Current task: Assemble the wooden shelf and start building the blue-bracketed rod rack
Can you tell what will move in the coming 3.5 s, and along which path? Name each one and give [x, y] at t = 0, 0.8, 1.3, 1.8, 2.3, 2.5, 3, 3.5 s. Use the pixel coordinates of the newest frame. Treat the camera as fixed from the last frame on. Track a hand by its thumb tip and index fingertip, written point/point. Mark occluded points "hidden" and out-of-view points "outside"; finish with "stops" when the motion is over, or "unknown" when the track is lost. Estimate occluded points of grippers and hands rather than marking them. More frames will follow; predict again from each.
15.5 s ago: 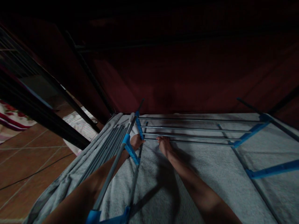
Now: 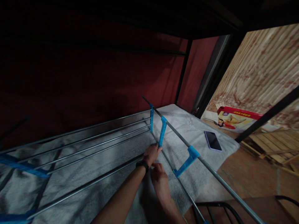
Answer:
grey metal rod: [113, 170] [113, 170] [112, 170] [111, 171] [110, 171] [109, 172] stops

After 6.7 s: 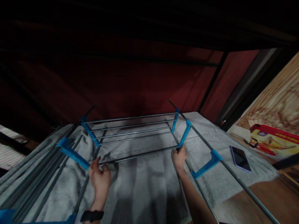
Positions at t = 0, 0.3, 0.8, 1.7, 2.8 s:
left hand: [104, 164]/[100, 156] [149, 144]/[152, 141] [163, 135]/[165, 132] [165, 134]/[169, 133] [166, 135]/[170, 132]
right hand: [177, 151]/[183, 144] [172, 154]/[174, 144] [173, 139]/[174, 133] stops

